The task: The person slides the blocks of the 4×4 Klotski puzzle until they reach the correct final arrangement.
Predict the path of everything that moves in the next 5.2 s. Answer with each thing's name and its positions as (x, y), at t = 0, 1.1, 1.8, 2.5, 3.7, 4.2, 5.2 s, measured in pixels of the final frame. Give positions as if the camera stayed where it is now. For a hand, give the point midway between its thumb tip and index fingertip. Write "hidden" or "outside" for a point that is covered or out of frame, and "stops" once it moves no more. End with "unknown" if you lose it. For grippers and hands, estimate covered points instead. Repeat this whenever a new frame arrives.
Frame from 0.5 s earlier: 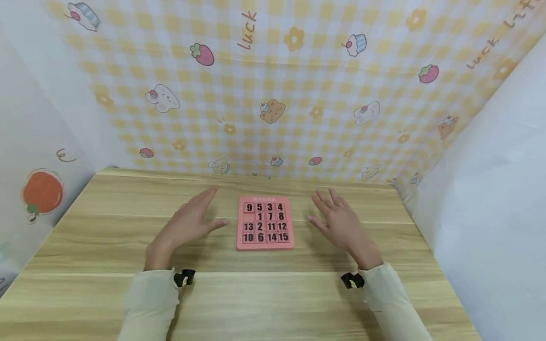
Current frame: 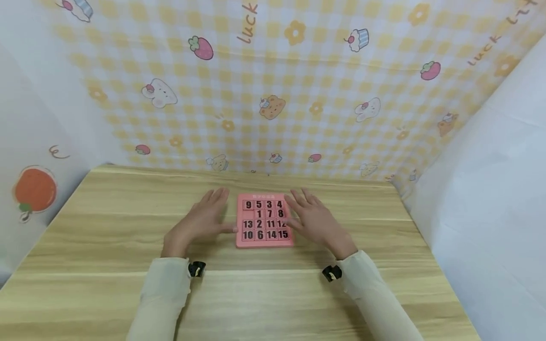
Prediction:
pink number 5 tile: (258, 205) (258, 205) (258, 205) (253, 203) (247, 202) stops
left hand: (228, 208) (237, 222) unknown
right hand: (281, 209) (241, 216) (242, 225) (244, 214) (253, 222) (248, 215) (251, 224)

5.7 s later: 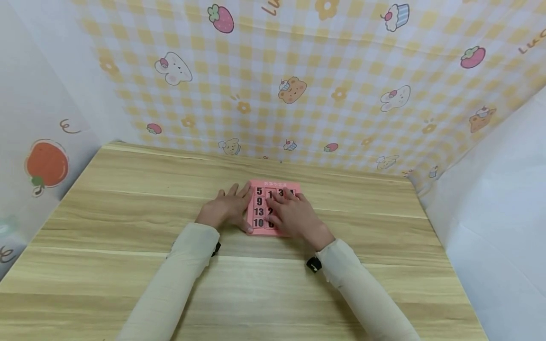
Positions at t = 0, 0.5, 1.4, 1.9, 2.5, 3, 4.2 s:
pink number 2 tile: (270, 212) (270, 212) (270, 206) (270, 202) stops
pink number 13 tile: (258, 212) (258, 212) (258, 212) (258, 212) (259, 211) (263, 211) (270, 212)
right hand: (262, 209) (262, 206) (263, 221) (262, 214) (253, 224) (256, 226) (263, 223)

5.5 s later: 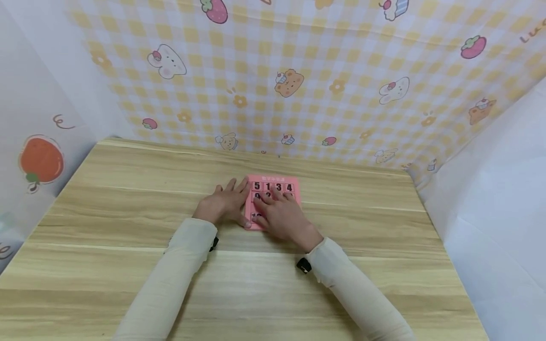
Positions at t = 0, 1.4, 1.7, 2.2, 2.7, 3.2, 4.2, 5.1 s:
pink number 5 tile: (257, 186) (257, 186) (257, 187) (257, 188) (257, 196) stops
pink number 1 tile: (268, 187) (268, 187) (268, 187) (268, 187) (268, 187) (268, 187) (260, 187) (257, 186)
right hand: (249, 210) (250, 213) (250, 201) (249, 202) (249, 209) (253, 205) (251, 197) (260, 207)

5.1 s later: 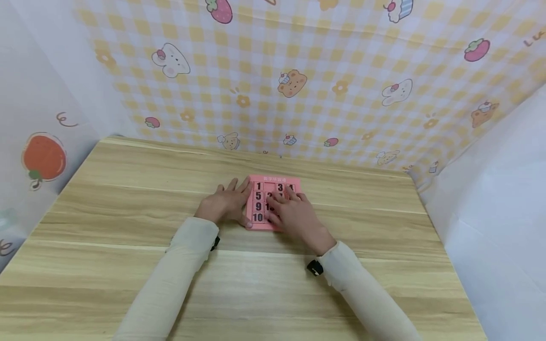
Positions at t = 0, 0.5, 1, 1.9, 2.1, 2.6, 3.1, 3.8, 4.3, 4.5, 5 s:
right hand: (262, 207) (262, 208) (261, 202) (266, 203) (267, 204) (272, 214) (269, 218) (269, 208) (257, 217) (257, 217) (266, 217)

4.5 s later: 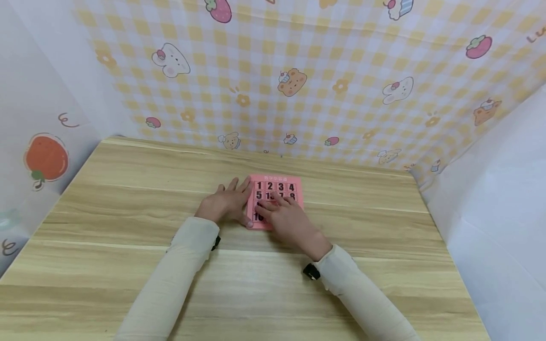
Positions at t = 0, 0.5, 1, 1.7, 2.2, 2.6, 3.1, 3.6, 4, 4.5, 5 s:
pink number 9 tile: (258, 206) (258, 206) (258, 206) (258, 206) (258, 206) (258, 206) (258, 206) (259, 206) (258, 214) stops
pink number 6 tile: (271, 218) (271, 218) (271, 218) (272, 210) stops
pink number 10 tile: (258, 217) (258, 217) (258, 217) (258, 217) (258, 217) (259, 217) (270, 217) stops
right hand: (258, 217) (266, 217) (263, 215) (270, 219) (267, 214) (260, 228) (270, 226) (258, 214) (258, 221) (258, 215) (256, 209)

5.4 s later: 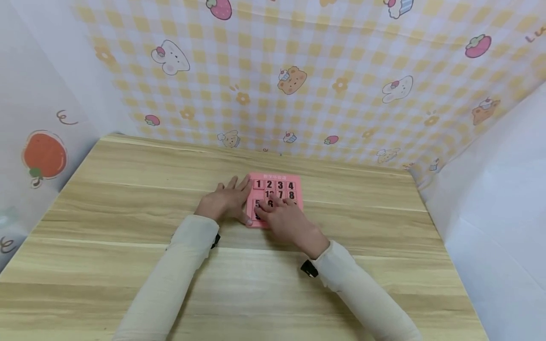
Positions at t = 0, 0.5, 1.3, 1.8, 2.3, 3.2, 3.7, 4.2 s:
pink number 13 tile: (270, 194) (268, 194) (258, 194) stops
right hand: (256, 216) (267, 203) (266, 211) (267, 213) (266, 206) (276, 210) (278, 207) (282, 204)

